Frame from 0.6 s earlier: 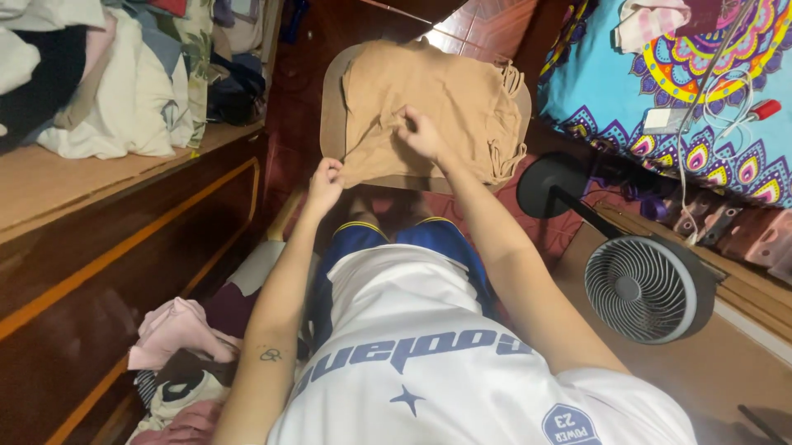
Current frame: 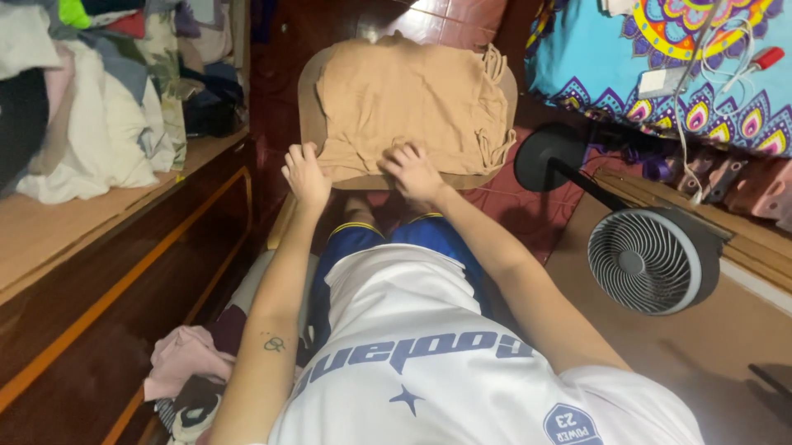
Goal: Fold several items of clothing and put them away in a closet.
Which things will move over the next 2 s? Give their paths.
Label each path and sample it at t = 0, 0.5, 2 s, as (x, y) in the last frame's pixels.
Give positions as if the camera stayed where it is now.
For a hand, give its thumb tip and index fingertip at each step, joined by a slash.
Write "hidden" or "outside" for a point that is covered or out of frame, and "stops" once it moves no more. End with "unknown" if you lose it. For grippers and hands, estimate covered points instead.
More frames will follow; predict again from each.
tan strappy top: (415, 109) (403, 119) (410, 135)
left hand: (325, 170)/(317, 151) (331, 87)/(310, 66) (356, 110)/(343, 103)
right hand: (395, 179)/(380, 162) (466, 85)/(471, 57) (390, 109)/(399, 101)

